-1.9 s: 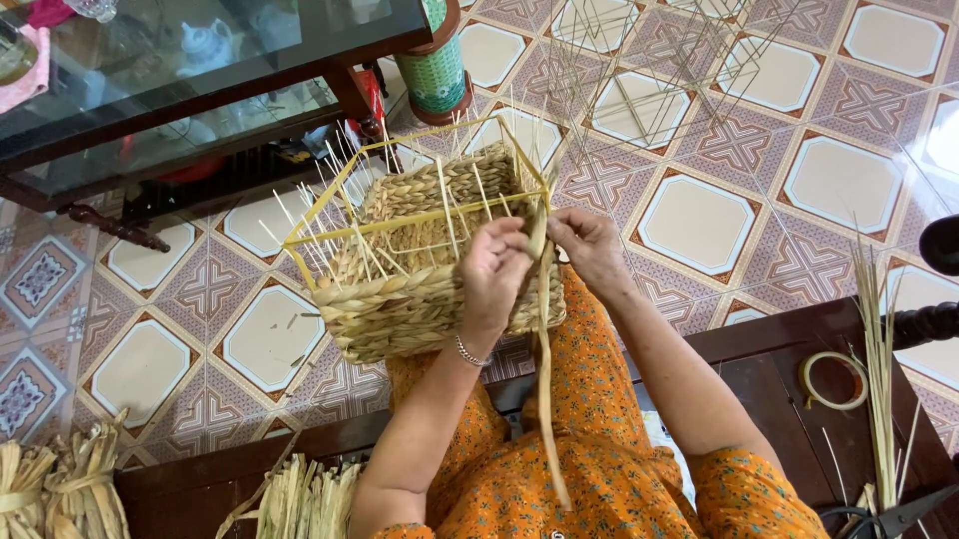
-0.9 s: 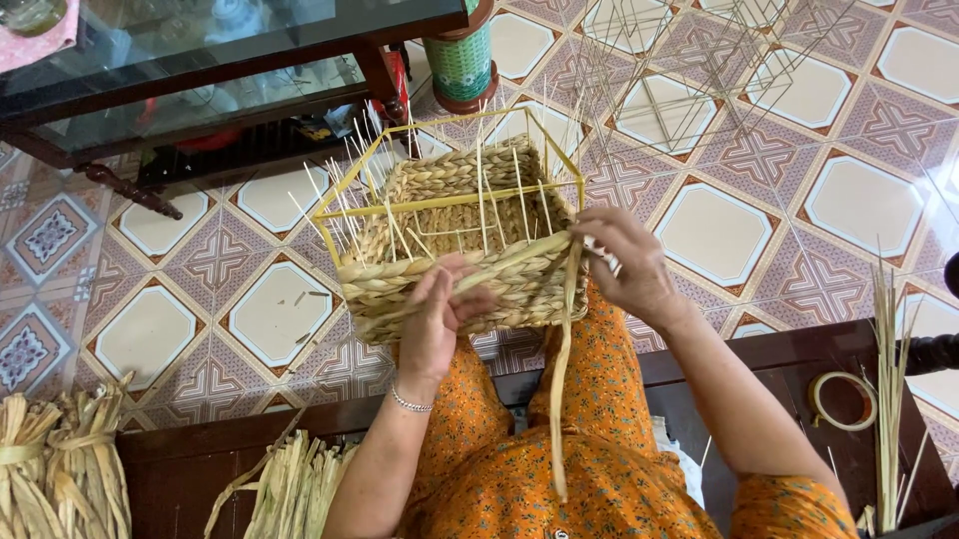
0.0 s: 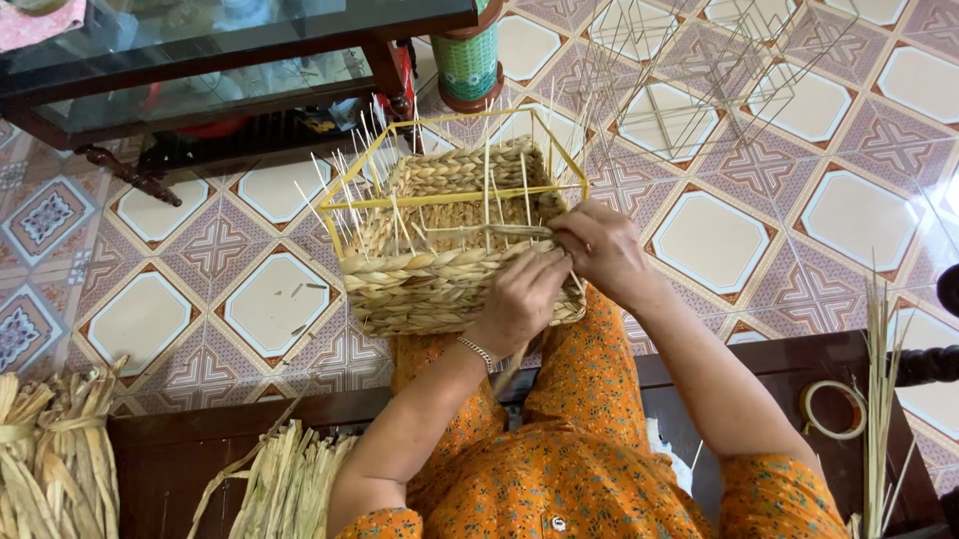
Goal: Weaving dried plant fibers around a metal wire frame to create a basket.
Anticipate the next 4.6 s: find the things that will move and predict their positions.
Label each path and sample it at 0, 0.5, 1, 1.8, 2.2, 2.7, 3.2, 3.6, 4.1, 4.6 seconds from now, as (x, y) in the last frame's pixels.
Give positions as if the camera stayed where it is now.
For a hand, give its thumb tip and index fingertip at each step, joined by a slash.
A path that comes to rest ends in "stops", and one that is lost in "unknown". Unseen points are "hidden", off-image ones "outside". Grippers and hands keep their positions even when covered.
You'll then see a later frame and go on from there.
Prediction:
tan dried fiber strand: (487, 229) (507, 243) (471, 244) (474, 241) (472, 240) (470, 242) (475, 242) hidden hidden hidden
yellowish dried fiber strand: (512, 364) (520, 318) (531, 322) (533, 323) (531, 321) (530, 322) (539, 328) (540, 333) (539, 318) (464, 288)
long greenish dried fiber strand: hidden hidden hidden hidden hidden (256, 492) (303, 461) (412, 261) (381, 272) (382, 309)
left hand: (564, 271)/(569, 259) (475, 250)/(486, 243) (329, 343)/(323, 333) (298, 436)/(288, 440) (281, 431)/(280, 437) (274, 432)/(272, 415) (406, 360)/(411, 354) (543, 238)/(541, 226) (558, 226)/(561, 226) (530, 234)/(520, 225)
right hand: (553, 226)/(555, 226) (562, 229)/(571, 229) (577, 213)/(586, 213) (575, 219)/(584, 214) (573, 219)/(583, 216) (573, 224)/(583, 221) (577, 234)/(586, 229) (570, 237)/(579, 236) (576, 222)/(586, 223) (555, 235)/(543, 216)

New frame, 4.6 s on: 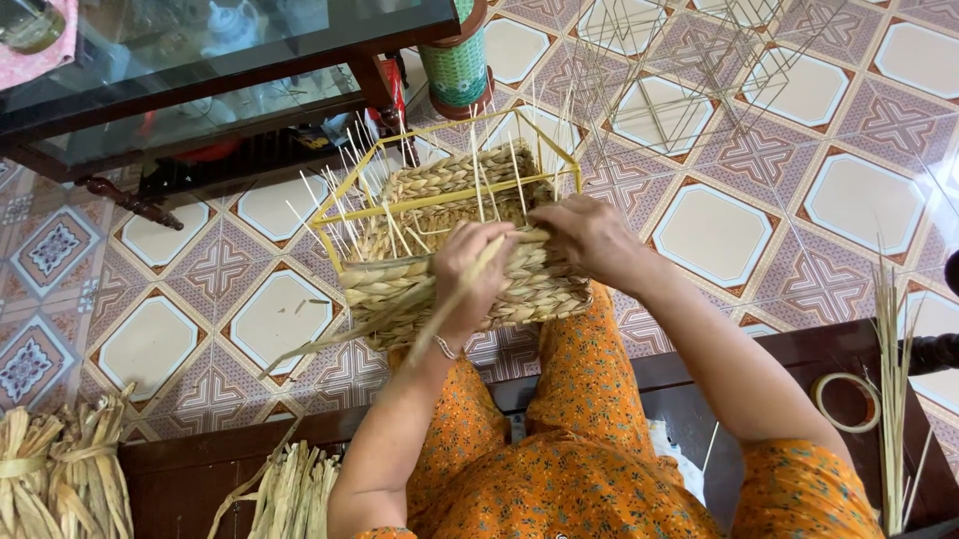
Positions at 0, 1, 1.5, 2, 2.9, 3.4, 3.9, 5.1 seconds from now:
yellowish dried fiber strand: (457, 296) (499, 233) (492, 253) (469, 251) (493, 311) (505, 343) (508, 348) (444, 224)
long greenish dried fiber strand: (375, 322) (486, 337) (484, 334) (379, 345) (314, 217) (391, 310) (483, 320) (368, 346)
left hand: (520, 239)/(510, 230) (469, 241)/(471, 216) (472, 273)/(463, 268) (477, 278)/(474, 265) (502, 225)/(501, 234) (513, 268)/(514, 262) (458, 273)/(455, 279) (485, 236)/(482, 233)
right hand: (546, 238)/(533, 219) (527, 246)/(535, 238) (527, 216)/(545, 220) (531, 235)/(516, 225) (537, 225)/(536, 224) (517, 222)/(517, 228) (512, 221)/(523, 237) (501, 243)/(507, 236)

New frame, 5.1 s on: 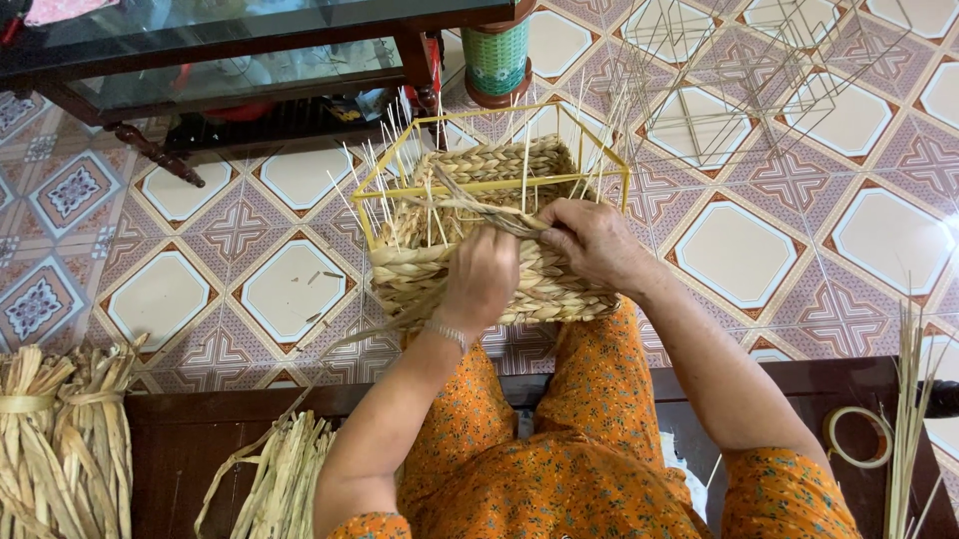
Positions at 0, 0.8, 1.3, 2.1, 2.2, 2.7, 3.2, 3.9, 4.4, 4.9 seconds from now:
woven basket on yellow wire frame: (493, 229) (499, 221) (503, 220) (508, 223) (508, 221) (519, 223) (519, 225) (521, 215) (523, 217) (515, 228)
yellowish dried fiber strand: (482, 210) (504, 235) (498, 244) hidden hidden hidden hidden hidden hidden hidden
long greenish dried fiber strand: (393, 322) (498, 345) (491, 343) (421, 250) (412, 242) (543, 187) (548, 299) (535, 244) (490, 203) (522, 235)
left hand: (521, 227)/(518, 223) (482, 235)/(480, 216) (481, 259)/(468, 260) (382, 239)/(377, 232) (401, 225)/(394, 219) (523, 262)/(534, 248) (481, 139)/(488, 130) (502, 214)/(499, 214) (514, 195)/(511, 187) (491, 231)/(489, 227)
right hand: (539, 235)/(544, 229) (536, 239)/(541, 242) (529, 218)/(543, 217) (531, 254)/(536, 245) (520, 268)/(544, 250) (538, 264)/(538, 214) (538, 265)/(533, 233) (569, 248)/(568, 245) (544, 254)/(536, 231) (579, 234)/(575, 223)

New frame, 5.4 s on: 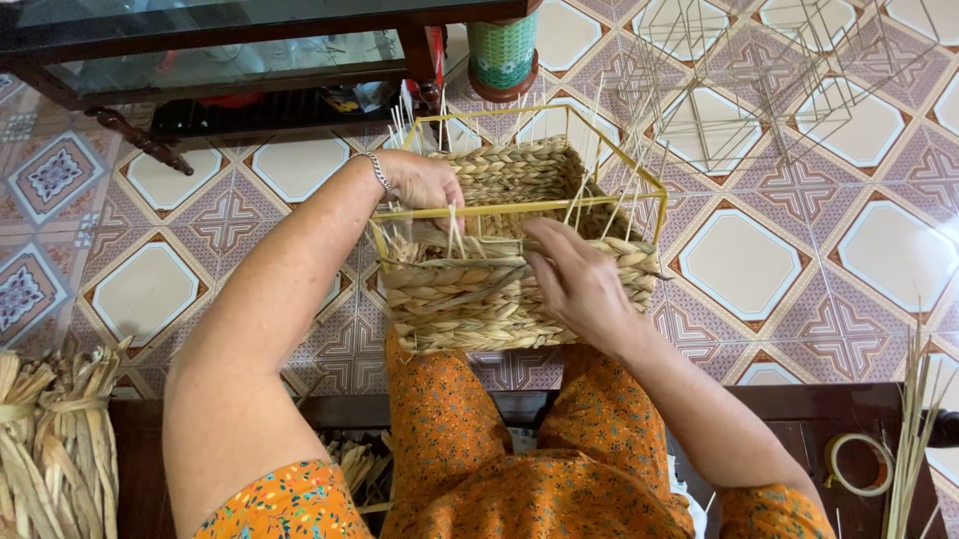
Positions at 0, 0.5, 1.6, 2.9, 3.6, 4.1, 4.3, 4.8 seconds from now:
long greenish dried fiber strand: (494, 244) (473, 258) (491, 274) (484, 254) (493, 379) (497, 338) stops
left hand: (453, 234)/(456, 233) (435, 240)/(417, 252) (475, 302)/(454, 316) (475, 269)/(477, 263) (511, 294)/(510, 288) (456, 286)/(447, 289) (440, 285)/(431, 286) (322, 451)/(308, 443)
right hand: (535, 256)/(526, 234) (514, 263)/(498, 250) (514, 230)/(511, 236) (517, 249)/(525, 249) (500, 253)/(504, 256) (505, 246)/(517, 256) (504, 241)/(513, 241) (498, 262)/(503, 242)

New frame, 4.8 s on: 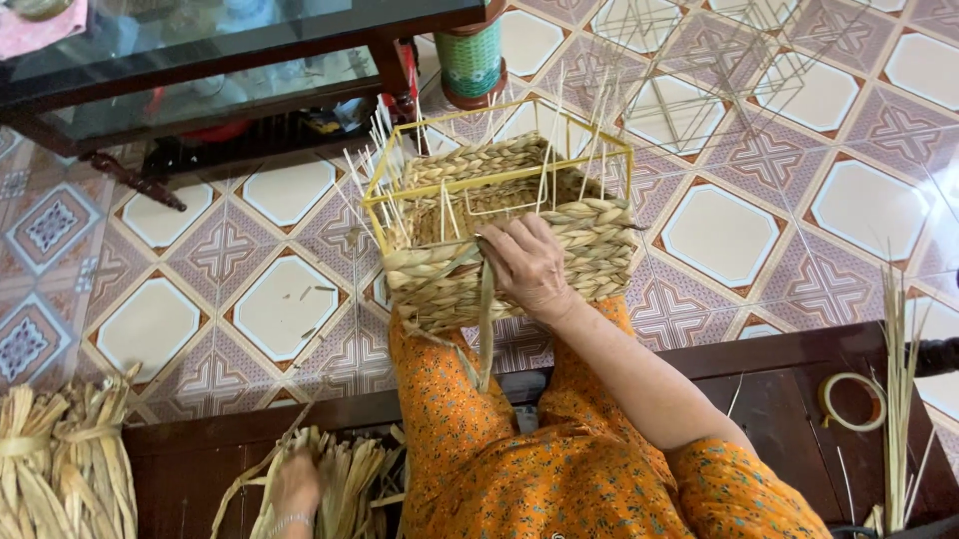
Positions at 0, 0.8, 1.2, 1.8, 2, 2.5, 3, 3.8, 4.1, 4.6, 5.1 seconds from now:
long greenish dried fiber strand: (485, 317) (484, 320) (485, 316) (475, 333) (409, 309) (416, 223) (392, 261) (391, 274) (363, 286) (343, 298) (414, 279)
long yellow-brown dried fiber strand: (282, 464) (291, 430) (308, 342) (319, 345) (314, 345) (388, 295) (461, 274) (418, 346) (455, 276) (252, 300) (273, 361)
left hand: (332, 458)/(317, 453) (371, 334)/(372, 310) (486, 238)/(485, 235) (473, 303)/(489, 287) (445, 302)/(444, 290) (453, 224)/(458, 223) (471, 273)/(473, 268) (388, 285)/(363, 272) (457, 289)/(438, 277) (442, 246)/(441, 233) (439, 270)/(451, 267)
right hand: (479, 243)/(482, 223) (487, 245)/(494, 238) (495, 259)/(504, 252) (469, 240)/(476, 233) (479, 238)/(469, 226) (483, 242)/(479, 235) (478, 229)/(477, 237) (463, 229)/(481, 219) (458, 242)/(451, 232) (466, 246)/(473, 248) (458, 247)/(453, 232)

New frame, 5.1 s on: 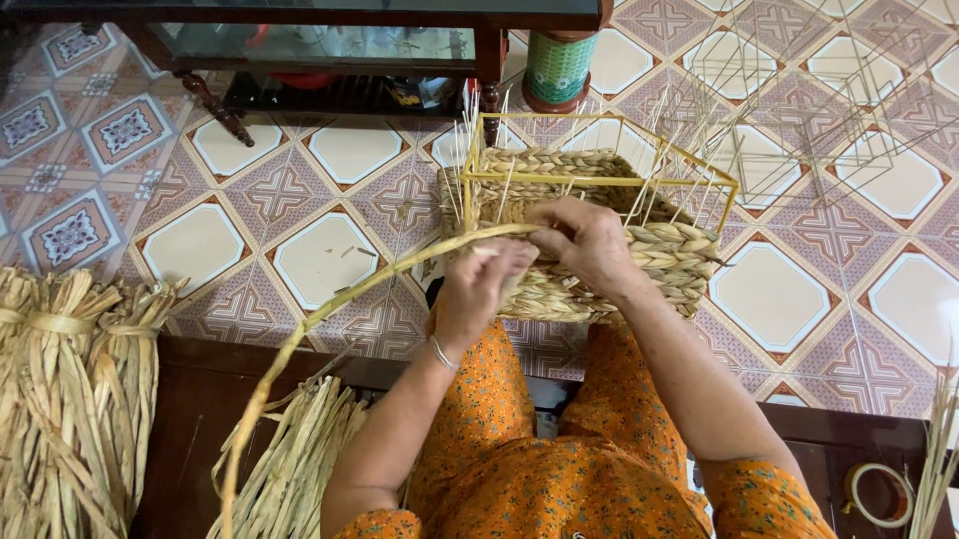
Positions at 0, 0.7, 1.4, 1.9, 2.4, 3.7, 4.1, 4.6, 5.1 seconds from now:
woven basket on yellow wire frame: (587, 226) (586, 224) (582, 221) (588, 224) (589, 224) (603, 231) (605, 229) (607, 231) (599, 230)
long greenish dried fiber strand: (487, 255) (480, 315) (476, 235) (433, 195) (374, 233) (512, 250) (416, 278) (498, 294) (490, 290)
long yellow-brown dried fiber strand: (337, 299) (385, 293) (352, 265) (409, 283) (488, 277) (504, 259) (365, 234) (435, 201) (532, 186)
left hand: (515, 251)/(524, 251) (470, 240)/(467, 244) (460, 226)/(458, 220) (501, 218)/(504, 221) (485, 223)/(473, 201) (500, 255)/(496, 252) (525, 262)/(513, 252) (510, 240)/(517, 226) (488, 243)/(488, 224)
right hand: (534, 234)/(532, 219) (522, 226)/(538, 237) (509, 246)/(506, 229) (528, 227)/(525, 230) (514, 236)/(513, 231) (543, 276)/(521, 242) (529, 248)/(537, 237) (527, 230)/(529, 224) (527, 237)/(523, 230)

